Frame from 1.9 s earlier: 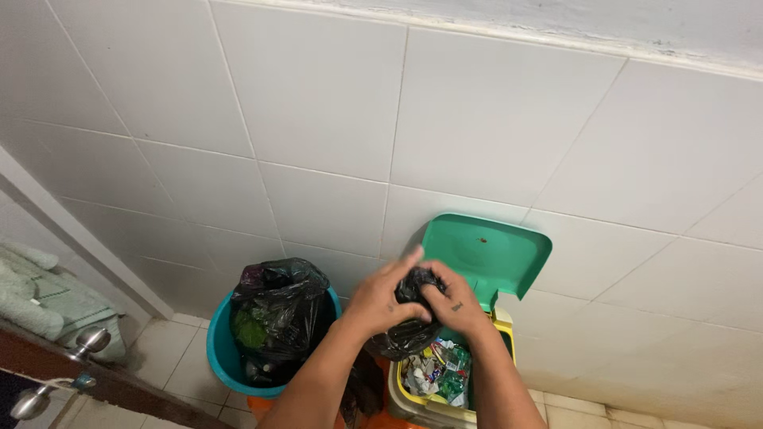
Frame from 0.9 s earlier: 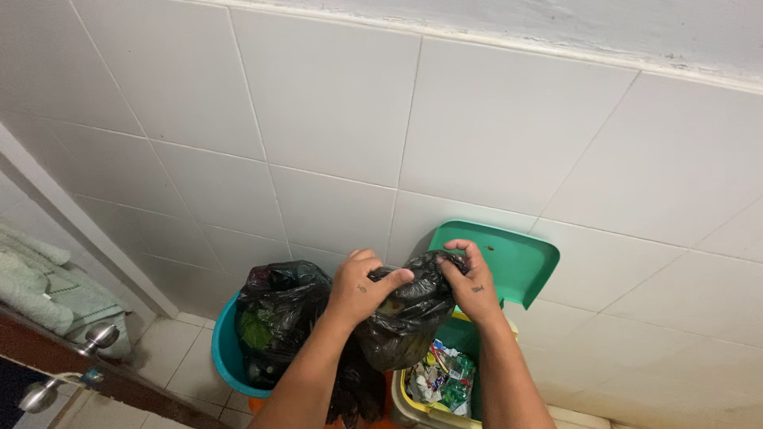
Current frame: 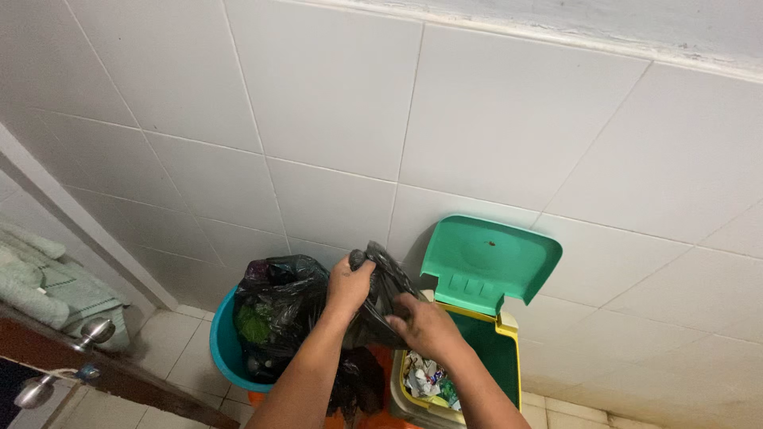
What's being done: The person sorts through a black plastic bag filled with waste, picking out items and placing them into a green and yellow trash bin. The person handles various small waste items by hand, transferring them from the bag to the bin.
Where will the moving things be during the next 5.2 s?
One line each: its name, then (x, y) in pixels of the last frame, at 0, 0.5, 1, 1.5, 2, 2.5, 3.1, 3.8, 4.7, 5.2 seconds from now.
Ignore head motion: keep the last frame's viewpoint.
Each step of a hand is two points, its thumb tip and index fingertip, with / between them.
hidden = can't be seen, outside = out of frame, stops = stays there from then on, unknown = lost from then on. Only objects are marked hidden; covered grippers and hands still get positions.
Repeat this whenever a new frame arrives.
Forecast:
small black plastic bag: (384, 300) (382, 303) (394, 310) (396, 319) (406, 315) (413, 323) (413, 315) (416, 324) (419, 332) (420, 332)
left hand: (371, 262)/(371, 266) (368, 261)/(370, 264) (380, 274)/(377, 277) (375, 271)/(373, 279) (379, 271)/(381, 279) (394, 280)/(391, 285) (392, 277)/(392, 286) (405, 287)/(405, 290) (418, 299)/(416, 297) (418, 298)/(416, 298)
right hand: (390, 320)/(396, 303) (385, 326)/(392, 298) (410, 342)/(418, 275) (431, 299)/(432, 299) (452, 314)/(453, 313) (448, 334)/(449, 328) (448, 347)/(451, 326) (431, 358)/(439, 333) (434, 370)/(434, 359) (425, 357)/(426, 352)

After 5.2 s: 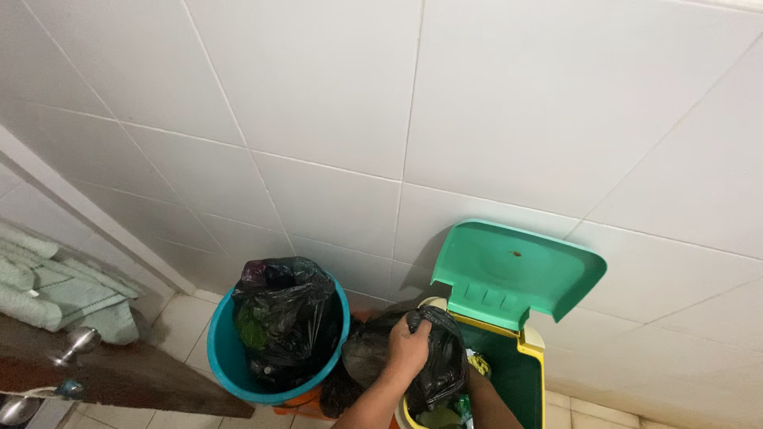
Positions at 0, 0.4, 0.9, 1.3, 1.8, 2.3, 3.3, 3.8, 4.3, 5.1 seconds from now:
small black plastic bag: (429, 360) (427, 359) (424, 360) (406, 356) (413, 344) (413, 342) (423, 351) stops
left hand: (427, 320)/(426, 317) (423, 314)/(419, 308) (417, 310)/(413, 306) (416, 313)/(413, 307) (403, 307)/(402, 308) (403, 302)/(404, 302) (414, 303)/(413, 299) stops
right hand: (437, 375)/(439, 367) (455, 363)/(455, 358) (499, 347)/(506, 348) (411, 340)/(417, 332) (389, 352)/(387, 344) (418, 353)/(420, 346) (443, 379)/(446, 373) (436, 359)/(438, 355) (433, 348)/(433, 345) (462, 373)/(459, 369)

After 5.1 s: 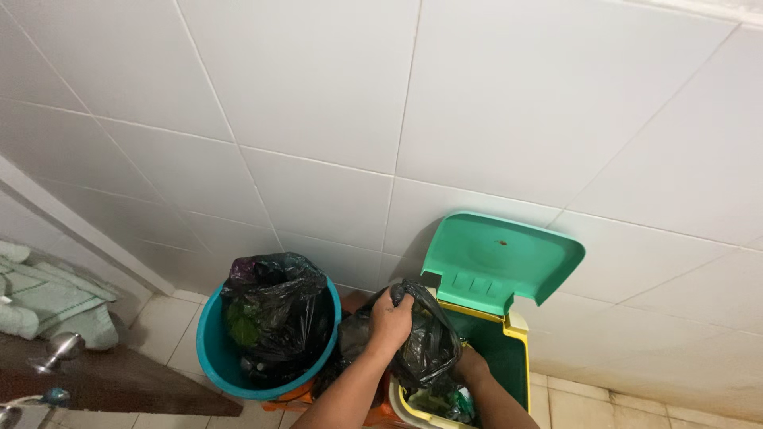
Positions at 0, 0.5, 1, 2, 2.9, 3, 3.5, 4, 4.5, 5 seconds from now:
small black plastic bag: (416, 340) (413, 338) (412, 340) (386, 334) (375, 378) (374, 381) (392, 365) (392, 329) (393, 356) (390, 372)
green wrapper: hidden (454, 388) (461, 360) hidden hidden hidden hidden hidden hidden hidden
left hand: (410, 294)/(408, 290) (409, 292)/(409, 289) (414, 295)/(411, 293) (379, 292)/(382, 296) (415, 327)/(382, 320) (405, 323)/(391, 309) (395, 357)/(371, 299) (342, 312)/(352, 296) (403, 353)/(393, 306) (404, 345)/(406, 304)
right hand: (451, 361)/(449, 357) (457, 365)/(458, 359) (471, 335)/(469, 332) (386, 355)/(382, 334) (380, 382)/(381, 313) (382, 357)/(387, 323) (408, 315)/(413, 313) (440, 303)/(453, 301) (412, 337)/(417, 326) (412, 329)/(413, 312)

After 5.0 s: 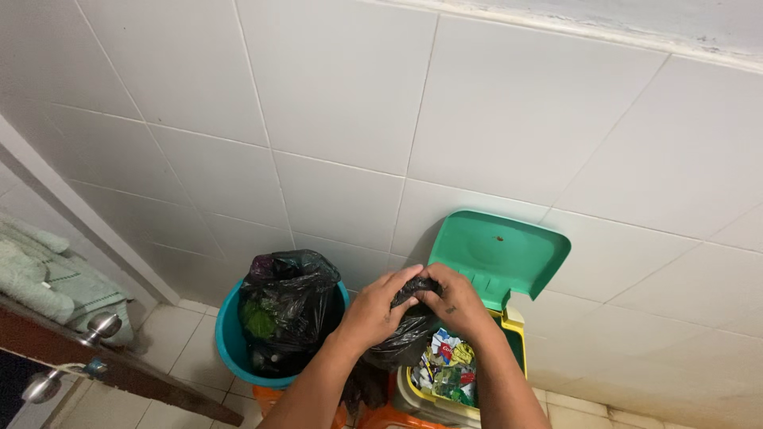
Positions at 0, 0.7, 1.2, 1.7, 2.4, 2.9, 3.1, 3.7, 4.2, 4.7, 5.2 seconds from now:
small black plastic bag: (403, 327) (394, 303) (402, 296) (402, 304) (397, 327) (399, 315) (402, 314) (402, 318) (399, 322) (411, 320) (413, 316)
left hand: (416, 301)/(417, 268) (390, 264)/(390, 270) (369, 259)/(370, 254) (381, 274)/(390, 262) (403, 284)/(400, 289) (392, 274)/(381, 277) (394, 278)/(385, 277) (391, 279)/(391, 283) (400, 275)/(386, 278) (398, 272)/(392, 284) (397, 271)/(373, 274)
right hand: (420, 295)/(421, 281) (404, 301)/(403, 293) (414, 330)/(448, 275) (418, 297)/(447, 265) (420, 298)/(423, 275) (420, 349)/(425, 298) (423, 344)/(438, 284) (424, 355)/(425, 283) (419, 321)/(422, 299) (458, 297)/(461, 287) (460, 301)/(460, 301)

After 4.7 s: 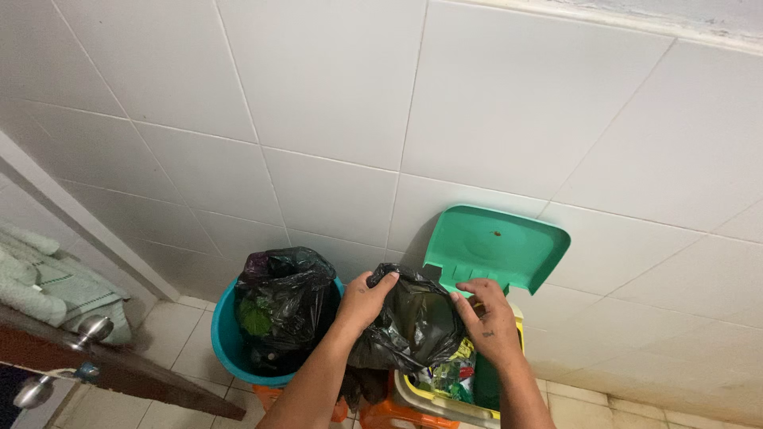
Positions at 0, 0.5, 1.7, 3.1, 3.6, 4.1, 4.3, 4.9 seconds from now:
left hand: (394, 273)/(388, 285) (394, 271)/(369, 274) (410, 270)/(400, 279) (409, 267)/(392, 269) (402, 269)/(399, 279) (392, 266)/(385, 273) (393, 266)/(390, 276) (397, 268)/(391, 284)
right hand: (456, 298)/(459, 287) (458, 301)/(459, 300) (416, 332)/(416, 320) (426, 305)/(432, 292) (377, 336)/(377, 323) (393, 328)/(398, 330) (403, 301)/(405, 288) (420, 293)/(425, 274)

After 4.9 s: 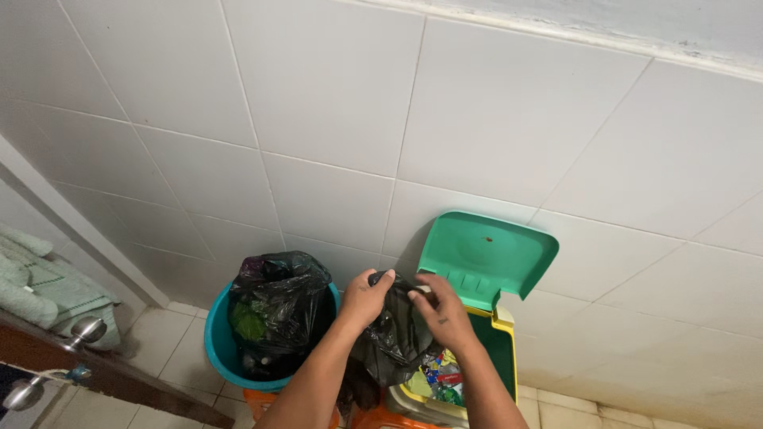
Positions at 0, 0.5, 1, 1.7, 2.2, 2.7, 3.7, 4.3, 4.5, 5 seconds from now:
small black plastic bag: (393, 331) (396, 325) (391, 316) (390, 335) (383, 350) (370, 338) (366, 334) (365, 331) (363, 332) (368, 336)
left hand: (392, 272)/(385, 287) (387, 266)/(379, 282) (387, 262)/(372, 261) (397, 287)/(385, 288) (408, 298)/(395, 301) (410, 300)/(397, 305) (415, 305)/(402, 308) (414, 306)/(402, 309) (415, 305)/(402, 308) (408, 293)/(395, 300)
right hand: (414, 296)/(419, 278) (438, 295)/(461, 266) (434, 302)/(462, 269) (429, 318)/(456, 285) (419, 327)/(447, 293) (412, 335)/(435, 300) (404, 357)/(411, 326) (407, 389)/(411, 368) (409, 388)/(414, 369) (425, 368)/(429, 350)

